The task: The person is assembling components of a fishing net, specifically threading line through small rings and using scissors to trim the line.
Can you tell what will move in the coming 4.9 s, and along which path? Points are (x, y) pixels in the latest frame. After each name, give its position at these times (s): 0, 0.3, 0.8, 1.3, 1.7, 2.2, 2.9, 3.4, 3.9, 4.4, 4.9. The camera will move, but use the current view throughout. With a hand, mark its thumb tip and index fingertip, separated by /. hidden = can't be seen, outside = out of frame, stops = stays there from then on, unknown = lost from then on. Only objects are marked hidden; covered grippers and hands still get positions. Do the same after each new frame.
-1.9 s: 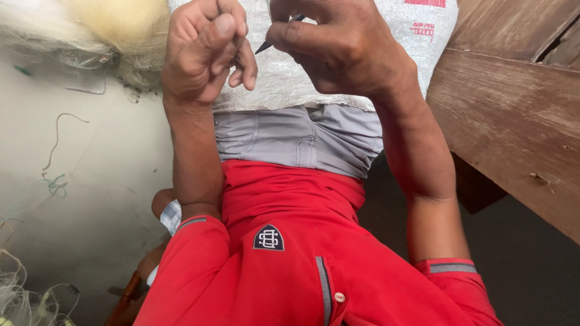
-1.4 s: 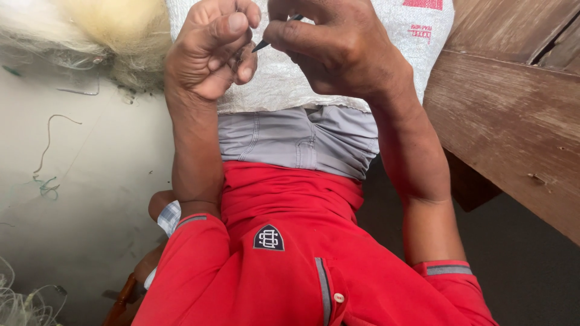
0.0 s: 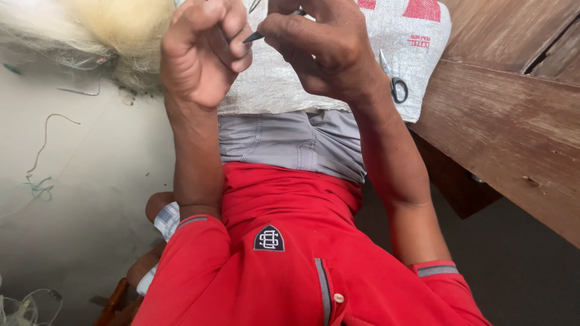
black netting needle: (272, 27) (273, 28) (285, 28) (268, 33) (271, 44) (268, 47) hidden hidden (277, 103) (285, 195) (283, 73)
left hand: (219, 8)/(222, 24) (233, 5)/(262, 13) (248, 15)/(251, 29) (237, 37)/(234, 32) (249, 51)/(245, 45) (255, 53)/(254, 45) (255, 42)/(252, 41) (236, 52)/(226, 47) (248, 66)/(241, 61) (246, 56)/(236, 54) (250, 62)/(246, 59)
right hand: (283, 17)/(270, 38) (285, 20)/(264, 32) (297, 21)/(279, 34) (276, 26)/(266, 34) (290, 32)/(293, 49) (267, 62)/(247, 29) (261, 62)/(250, 53) (283, 192)/(270, 188) (280, 104)/(272, 93) (290, 191)/(274, 160) (288, 85)/(287, 64)

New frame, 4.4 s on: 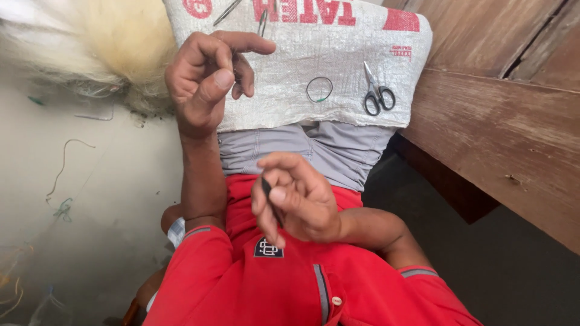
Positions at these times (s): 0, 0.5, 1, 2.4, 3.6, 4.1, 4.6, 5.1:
black netting needle: (272, 199) (263, 86) (292, 105) (264, 88) (264, 191) (267, 88) (316, 104) (381, 125)
left hand: (228, 73)/(221, 72) (232, 79)/(229, 76) (229, 74)/(224, 77) (229, 78)/(227, 80) (233, 66)/(229, 69) (240, 75)/(237, 78) (238, 69)/(235, 73) (248, 69)/(245, 70)
right hand: (277, 195)/(261, 166) (268, 97)/(267, 78) (298, 111)/(313, 62) (271, 93)/(273, 73) (272, 193)/(255, 175) (274, 96)/(269, 75) (309, 109)/(311, 77) (399, 141)/(398, 129)

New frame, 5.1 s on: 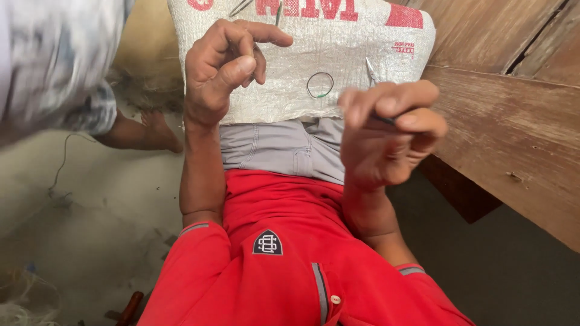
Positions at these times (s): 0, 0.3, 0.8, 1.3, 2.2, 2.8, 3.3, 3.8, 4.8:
black netting needle: (384, 120) (354, 102) (333, 136) (336, 154) hidden hidden hidden (414, 97) hidden
left hand: (251, 62)/(247, 63) (256, 58)/(251, 62) (252, 54)/(248, 58) (240, 56)/(237, 60) (232, 90)/(224, 93) (227, 89)/(229, 97) (233, 87)/(237, 98) (242, 83)/(243, 91) (237, 46)/(232, 47)
right hand: (402, 136)/(401, 125) (337, 97)/(332, 78) (309, 126)/(303, 124) (317, 147)/(312, 142) (370, 77)/(366, 76) (385, 24)/(379, 27) (394, 31)/(390, 35) (397, 98)/(395, 101) (320, 146)/(316, 143)

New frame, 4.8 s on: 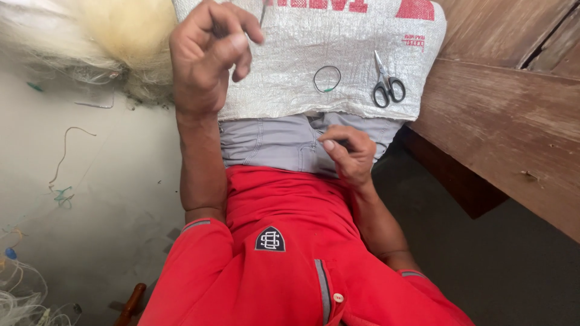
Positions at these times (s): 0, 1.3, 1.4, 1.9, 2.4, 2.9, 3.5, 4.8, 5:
black netting needle: hidden (301, 32) (317, 38) (310, 63) (311, 63) (309, 67) (321, 105) (329, 72) (338, 44)
thin metal ring with green binding: hidden outside (286, 4) (300, 31) (297, 32) (295, 35) (265, 41) (268, 35) (274, 33)
left hand: (244, 38)/(237, 40) (244, 13)/(247, 20) (240, 10)/(244, 12) (231, 1)/(237, 16) (258, 30)/(265, 30) (251, 41)/(257, 40) (262, 48)/(260, 44) (261, 39)/(259, 36) (265, 35)/(266, 33)
right hand: (326, 142)/(322, 139) (285, 20)/(276, 22) (306, 22)/(302, 24) (296, 49)/(295, 49) (294, 50)/(295, 55) (294, 54)/(293, 54) (289, 101)/(285, 103) (296, 40)/(314, 9) (300, 22)/outside

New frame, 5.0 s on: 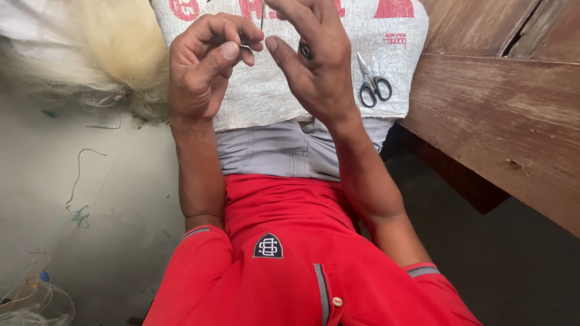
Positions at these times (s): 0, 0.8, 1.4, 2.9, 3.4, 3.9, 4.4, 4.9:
black netting needle: (306, 51) (312, 65) (305, 114) (287, 73) (287, 72) (286, 96) hidden hidden
thin metal ring with green binding: (245, 46) (238, 42) (239, 60) (245, 55) (244, 59) (244, 62) hidden hidden
left hand: (236, 49)/(238, 46) (229, 45)/(234, 46) (230, 61)/(233, 61) (238, 57)/(238, 57) (236, 57)/(238, 57) (236, 67)/(237, 69) (240, 80)/(240, 80) (240, 85)/(239, 85)
right hand: (267, 34)/outside (274, 46)/(271, 54) (273, 96)/(269, 92) (256, 47)/(261, 19) (263, 38)/(263, 46) (264, 75)/(255, 73) (265, 90)/(251, 91) (263, 96)/(248, 99)

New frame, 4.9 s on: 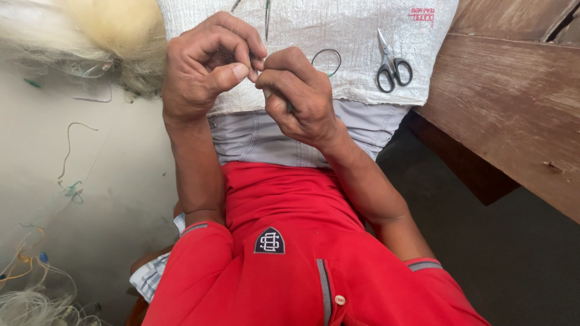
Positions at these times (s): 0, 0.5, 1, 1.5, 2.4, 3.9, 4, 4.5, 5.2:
black netting needle: hidden hidden (277, 65) (277, 69) outside (235, 38) (220, 30) (358, 59) hidden
thin metal ring with green binding: hidden hidden (231, 21) (202, 17) hidden hidden hidden hidden hidden
left hand: (249, 65)/(248, 65) (250, 68)/(248, 68) (217, 9)/(210, 11) (216, 26)/(191, 12) (219, 10)/(198, 7) (241, 50)/(219, 26) (241, 37)/(219, 25) (243, 34)/(221, 24) (227, 30)/(213, 21)
right hand: (276, 79)/(258, 82) (270, 82)/(256, 82) (246, 39)/(235, 33) (248, 44)/(238, 41) outside (226, 44)/(217, 3) (219, 33)/outside (360, 64)/(368, 39) (301, 97)/(286, 96)

